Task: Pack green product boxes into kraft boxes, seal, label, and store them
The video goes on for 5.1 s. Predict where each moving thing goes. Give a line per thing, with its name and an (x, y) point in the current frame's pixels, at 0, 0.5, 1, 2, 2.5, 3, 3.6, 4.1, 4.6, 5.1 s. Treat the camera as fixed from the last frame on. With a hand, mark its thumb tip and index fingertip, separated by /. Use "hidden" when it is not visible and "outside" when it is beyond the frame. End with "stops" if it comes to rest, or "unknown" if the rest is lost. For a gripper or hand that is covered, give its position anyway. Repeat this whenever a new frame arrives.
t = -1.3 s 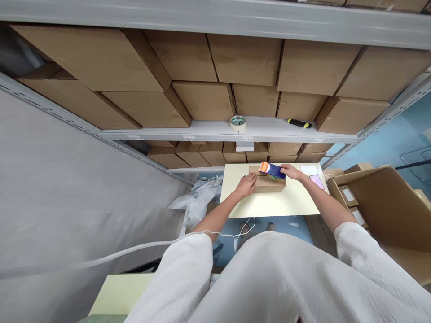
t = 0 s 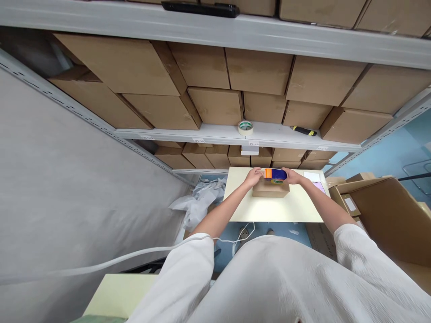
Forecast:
left hand: (262, 173)/(262, 169) (268, 173)/(263, 169) (272, 176)/(267, 169) (258, 169)/(253, 162) (249, 176)/(243, 170) (248, 177)/(244, 172) (255, 179)/(250, 176) (254, 179)/(250, 174) (262, 186)/(262, 169) (261, 189)/(262, 171)

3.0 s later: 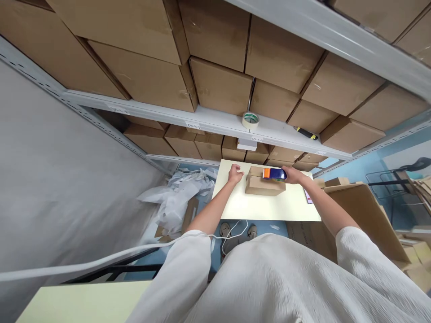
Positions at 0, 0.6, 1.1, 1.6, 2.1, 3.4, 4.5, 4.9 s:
orange and blue tape dispenser: (274, 173) (274, 174) (274, 175) (274, 175) (275, 177) (302, 182) (291, 180) (289, 180)
left hand: (244, 174)/(240, 168) (250, 177)/(245, 173) (250, 177)/(246, 171) (259, 185)/(260, 168) stops
right hand: (283, 182)/(282, 175) (281, 182)/(281, 175) (279, 183)/(281, 176) (280, 182)/(279, 175) (287, 183)/(282, 177) (312, 189)/(307, 183) (297, 185)/(294, 180) (290, 185)/(290, 179)

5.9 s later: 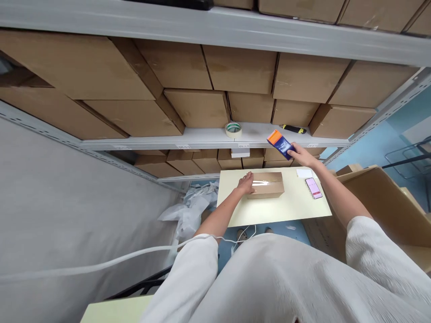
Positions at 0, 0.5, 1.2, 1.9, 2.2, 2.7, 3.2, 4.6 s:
orange and blue tape dispenser: (281, 144) (266, 134) stops
left hand: (255, 192)/(254, 173) (255, 192)/(254, 173) (254, 192)/(255, 173) (256, 195)/(258, 181) (259, 195)/(259, 180) (284, 198)/(288, 188) (304, 189)/(307, 183) (307, 173)/(308, 170)
right hand: (287, 151)/(287, 150) (273, 140)/(271, 134) (279, 153)/(275, 143) (269, 193)/(272, 180) (278, 192)/(284, 183) (307, 198)/(307, 193) (324, 178)/(321, 178) (312, 170)/(311, 170)

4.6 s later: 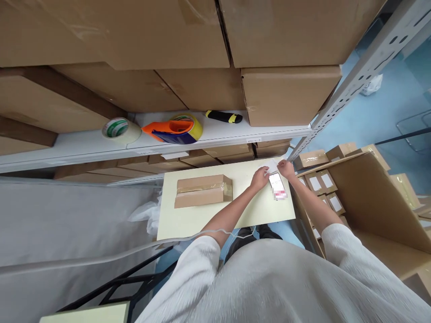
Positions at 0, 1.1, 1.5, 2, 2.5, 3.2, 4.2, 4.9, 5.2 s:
white shipping label: (272, 168) (270, 167) (265, 166) (254, 165) (248, 176) (208, 189) (202, 192) (201, 194) (199, 194)
left hand: (268, 174)/(271, 169) (261, 171)/(263, 170) (254, 171)/(258, 169) (245, 173)/(249, 167) (238, 176)/(240, 168) unknown
right hand: (279, 166)/(278, 166) (279, 168)/(273, 168) (286, 171)/(280, 167) (285, 175)/(281, 171) (254, 187)/(256, 175) (218, 191)/(221, 187) (213, 192)/(214, 180) (211, 195)/(210, 188) (197, 205)/(202, 191)

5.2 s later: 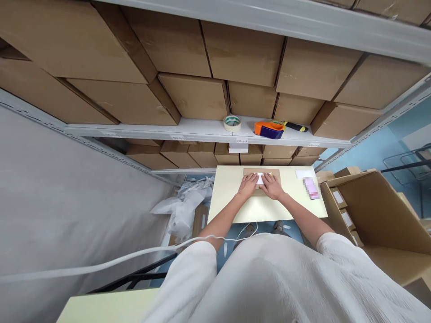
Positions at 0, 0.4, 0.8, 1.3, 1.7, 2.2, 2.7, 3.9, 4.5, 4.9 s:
small kraft box: (261, 181) (261, 181) (262, 183) (266, 187) (297, 189) (360, 215) (376, 227) (319, 201) stops
white shipping label: (261, 179) (261, 179) (263, 180) (267, 185) (298, 190) (359, 215) (374, 226) (318, 202) stops
left hand: (254, 184)/(261, 176) (253, 185)/(255, 173) (257, 193)/(260, 172) (257, 197)/(268, 177) (287, 201)/(301, 182) (350, 221)/(377, 210) (368, 227)/(397, 222) (329, 197)/(333, 194) (334, 196)/(334, 194) (344, 201)/(345, 200)
right hand: (261, 185)/(262, 176) (264, 188)/(270, 173) (271, 194)/(268, 172) (274, 200)/(274, 176) (303, 209)/(309, 182) (365, 236)/(387, 216) (381, 243)/(405, 230) (321, 209)/(328, 205) (328, 212)/(326, 210) (344, 218)/(341, 214)

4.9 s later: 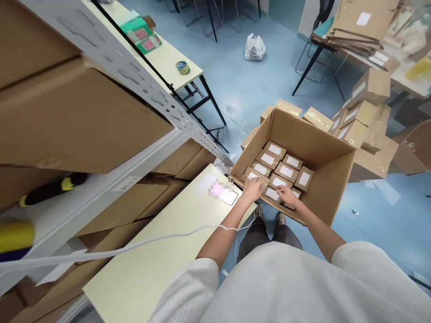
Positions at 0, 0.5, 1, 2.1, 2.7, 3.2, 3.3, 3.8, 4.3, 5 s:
left hand: (260, 186)/(263, 181) (267, 209)/(267, 200) (232, 271)/(228, 255) outside outside outside outside outside outside outside
right hand: (277, 191)/(274, 188) (282, 198)/(277, 194) (241, 240)/(235, 238) outside outside outside outside outside outside outside

